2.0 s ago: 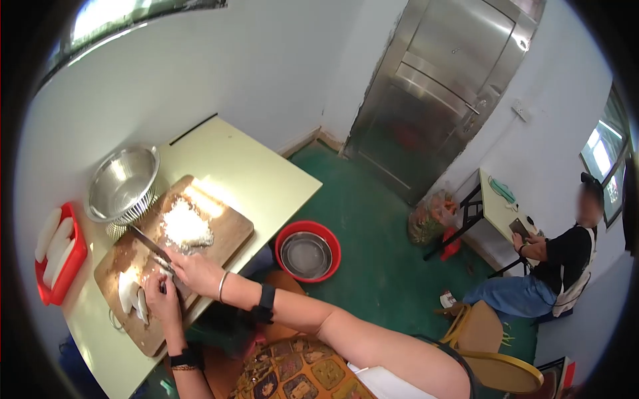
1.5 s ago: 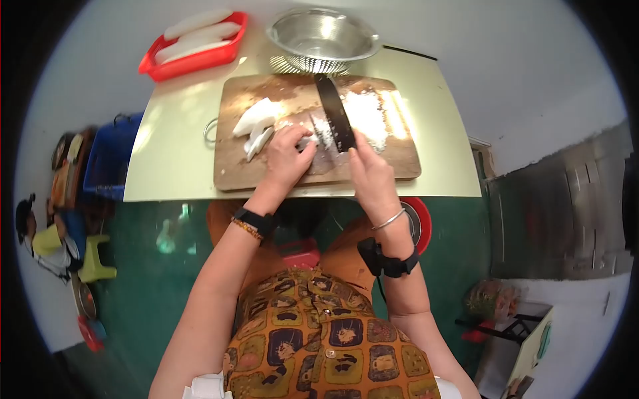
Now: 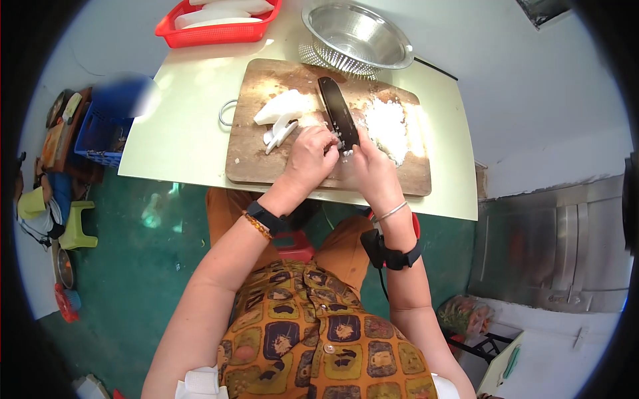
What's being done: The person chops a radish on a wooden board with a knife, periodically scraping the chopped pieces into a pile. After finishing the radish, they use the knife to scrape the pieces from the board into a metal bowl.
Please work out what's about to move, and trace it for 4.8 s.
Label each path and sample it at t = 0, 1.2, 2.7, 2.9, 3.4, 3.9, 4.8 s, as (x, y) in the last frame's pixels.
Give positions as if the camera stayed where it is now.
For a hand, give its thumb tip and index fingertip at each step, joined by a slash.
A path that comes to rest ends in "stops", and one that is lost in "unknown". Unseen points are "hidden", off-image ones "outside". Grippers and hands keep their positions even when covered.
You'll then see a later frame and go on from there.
dark-bladed kitchen knife: (337, 113) (345, 112) (337, 114) (347, 118) (341, 126) (342, 116) (340, 127)
right hand: (356, 149)/(359, 125) (360, 152)/(365, 130) (354, 150)/(357, 127) (361, 161)/(367, 137) (358, 174)/(365, 146) (356, 154)/(361, 131) (358, 173)/(363, 147)

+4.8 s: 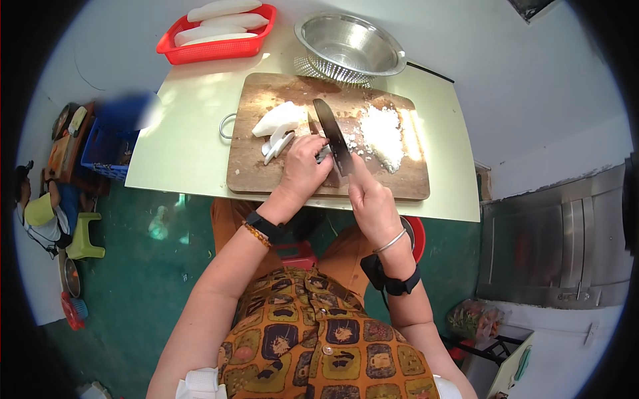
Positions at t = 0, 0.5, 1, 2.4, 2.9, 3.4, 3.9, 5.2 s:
dark-bladed kitchen knife: (332, 136) (329, 122) (336, 132) (344, 124) (332, 123) (325, 132) (328, 130) (324, 134)
right hand: (352, 179)/(356, 154) (348, 157)/(350, 136) (356, 175)/(359, 152) (362, 167)/(365, 143) (352, 167)/(355, 140) (348, 174)/(350, 148) (350, 174)/(353, 147) (345, 176)/(348, 150)

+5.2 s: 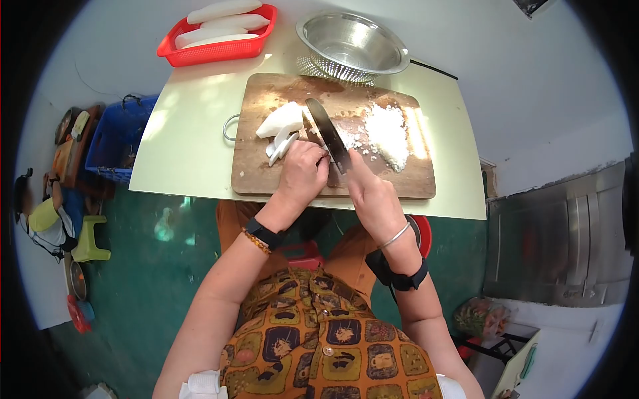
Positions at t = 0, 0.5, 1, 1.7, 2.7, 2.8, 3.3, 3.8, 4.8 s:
dark-bladed kitchen knife: (329, 135) (342, 125) (368, 132) (356, 126) (363, 124) (361, 127) (364, 121) (356, 122) (343, 122)
left hand: (326, 157)/(324, 155) (330, 158)/(326, 152) (333, 161)/(325, 133) (327, 161)/(330, 139) (329, 161)/(332, 153) stops
right hand: (351, 177)/(353, 151) (362, 171)/(365, 145) (383, 175)/(386, 155) (370, 170)/(375, 143) (379, 164)/(383, 142) (376, 166)/(379, 144) (377, 163)/(382, 139) (372, 162)/(375, 138) (363, 165)/(366, 140)

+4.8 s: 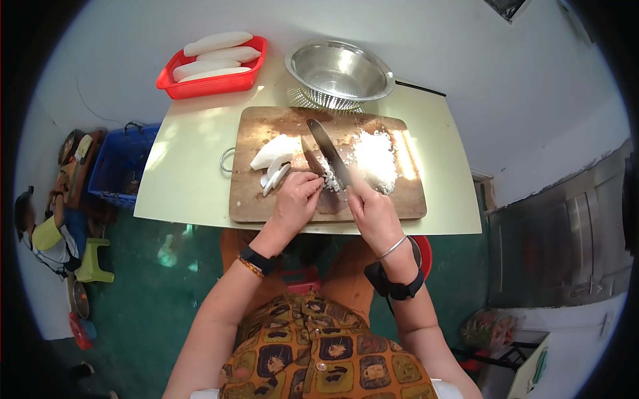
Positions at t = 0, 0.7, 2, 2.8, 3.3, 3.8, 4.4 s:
dark-bladed kitchen knife: (329, 152) (327, 155) (333, 151) (343, 151) (343, 146) (335, 151) (333, 150)

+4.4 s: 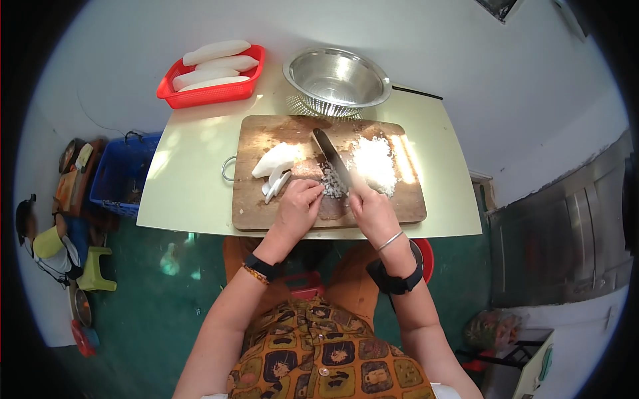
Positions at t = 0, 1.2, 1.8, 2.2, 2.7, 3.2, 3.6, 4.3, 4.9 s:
dark-bladed kitchen knife: (332, 157) (335, 156) (336, 154) (345, 153) (344, 159) (339, 160) (328, 162) (323, 162) (334, 157)
right hand: (351, 193)/(352, 171) (354, 193)/(355, 171) (357, 190)/(358, 168) (363, 192)/(363, 168) (364, 191)/(363, 171) (357, 193)/(358, 171) (351, 196)/(351, 175) (346, 201)/(346, 178) (355, 195)/(356, 173)

